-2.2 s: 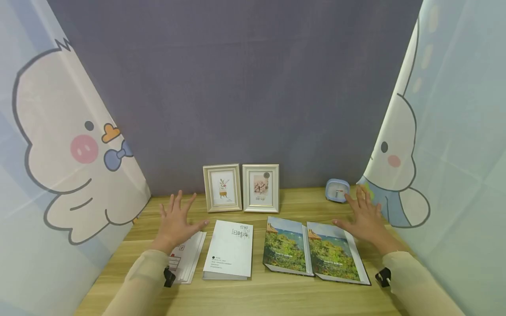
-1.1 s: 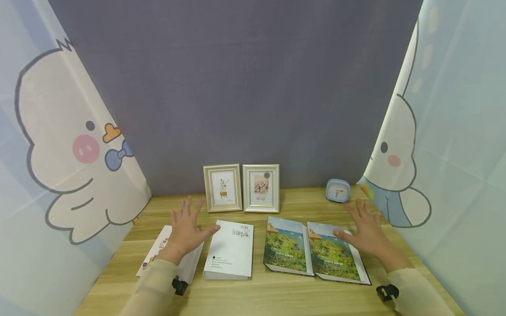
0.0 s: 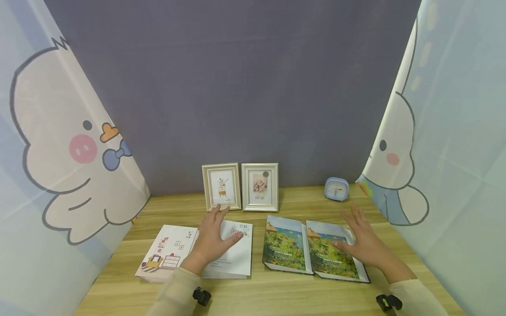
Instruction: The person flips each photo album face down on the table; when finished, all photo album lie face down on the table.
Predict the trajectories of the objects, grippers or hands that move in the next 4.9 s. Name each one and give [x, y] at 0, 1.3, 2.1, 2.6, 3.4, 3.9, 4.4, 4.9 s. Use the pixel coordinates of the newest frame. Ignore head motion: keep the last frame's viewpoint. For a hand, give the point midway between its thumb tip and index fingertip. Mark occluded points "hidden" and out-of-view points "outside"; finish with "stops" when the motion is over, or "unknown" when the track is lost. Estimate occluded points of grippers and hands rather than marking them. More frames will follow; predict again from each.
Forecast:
left hand: [234, 223] [285, 238] [304, 247] [309, 252] [317, 261] [318, 259] [317, 252] [317, 249]
right hand: [340, 231] [339, 251] [342, 256] [342, 258] [341, 257] [342, 256] [341, 252] [341, 249]

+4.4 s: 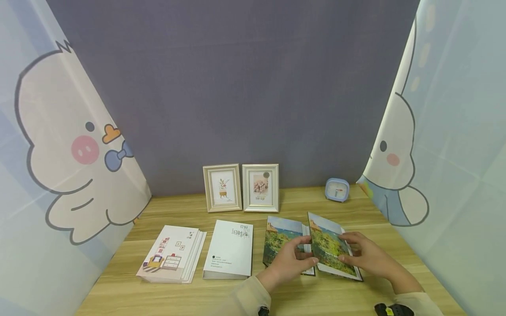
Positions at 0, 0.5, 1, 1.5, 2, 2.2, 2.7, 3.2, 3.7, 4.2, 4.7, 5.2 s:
green landscape photo album: [333, 248] [331, 245] [327, 243] [326, 242] [322, 240] [323, 239] [325, 239] [328, 238] [333, 239] [335, 241] [337, 242] [340, 243]
left hand: [317, 253] [317, 249] [317, 247] [318, 246] [316, 243] [317, 244] [323, 248] [327, 249] [330, 255] [331, 259] [334, 264] [340, 272]
right hand: [342, 252] [342, 250] [338, 249] [334, 247] [333, 245] [333, 244] [335, 241] [340, 238] [347, 233] [352, 233] [356, 232] [359, 233]

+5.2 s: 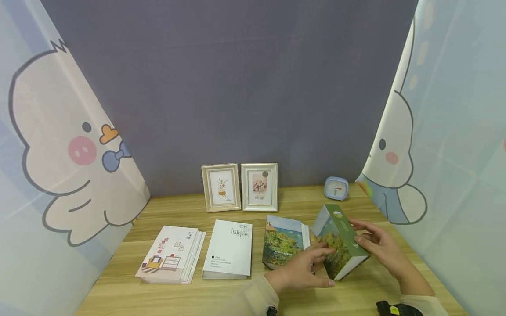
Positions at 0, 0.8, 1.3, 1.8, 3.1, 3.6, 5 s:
green landscape photo album: [339, 242] [343, 247] [345, 249] [344, 252] stops
left hand: [339, 271] [338, 283] [338, 285] [338, 282] [319, 258] [294, 250] [265, 251]
right hand: [358, 232] [365, 239] [367, 245] [367, 252] [351, 240] [330, 242] [296, 258]

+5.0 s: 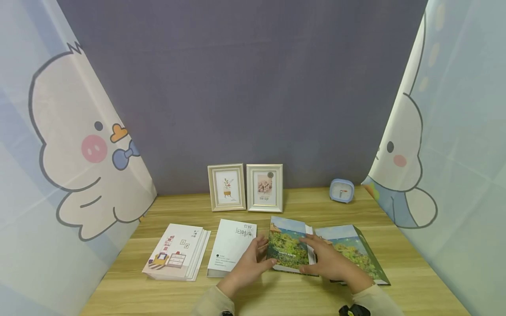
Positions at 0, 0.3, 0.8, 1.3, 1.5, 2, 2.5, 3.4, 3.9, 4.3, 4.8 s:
right hand: [300, 259] [300, 263] [301, 263] [300, 261] [300, 260] [300, 259] [299, 257] [294, 255] [293, 255] [293, 253] [294, 248]

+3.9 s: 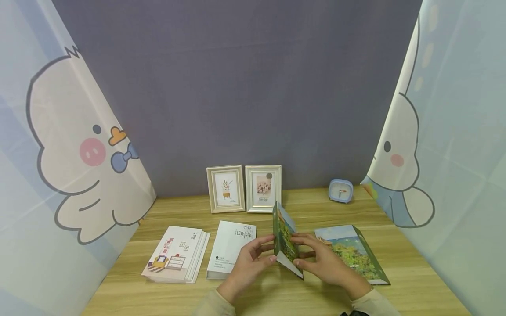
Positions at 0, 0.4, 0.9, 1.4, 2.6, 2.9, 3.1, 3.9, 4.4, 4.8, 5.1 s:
left hand: [274, 252] [274, 249] [277, 253] [279, 254] [281, 258] [281, 260] [281, 261] [281, 267] [282, 269] stops
right hand: [292, 255] [292, 254] [294, 248] [297, 244] [301, 243] [302, 244] [302, 244] [303, 244] [305, 244] stops

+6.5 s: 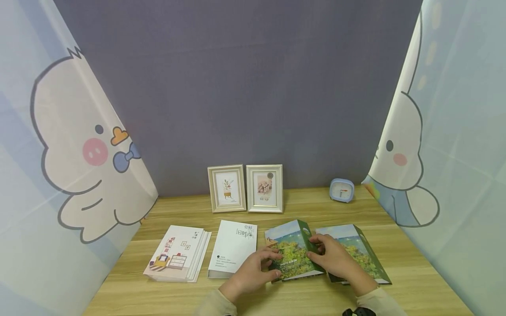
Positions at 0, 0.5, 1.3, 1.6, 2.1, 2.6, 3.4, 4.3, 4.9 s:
left hand: [283, 270] [283, 271] [282, 268] [276, 261] [254, 252] [230, 247] [215, 246] stops
right hand: [309, 253] [308, 257] [308, 256] [306, 246] [284, 246] [263, 251] [246, 263] [238, 269] [240, 266]

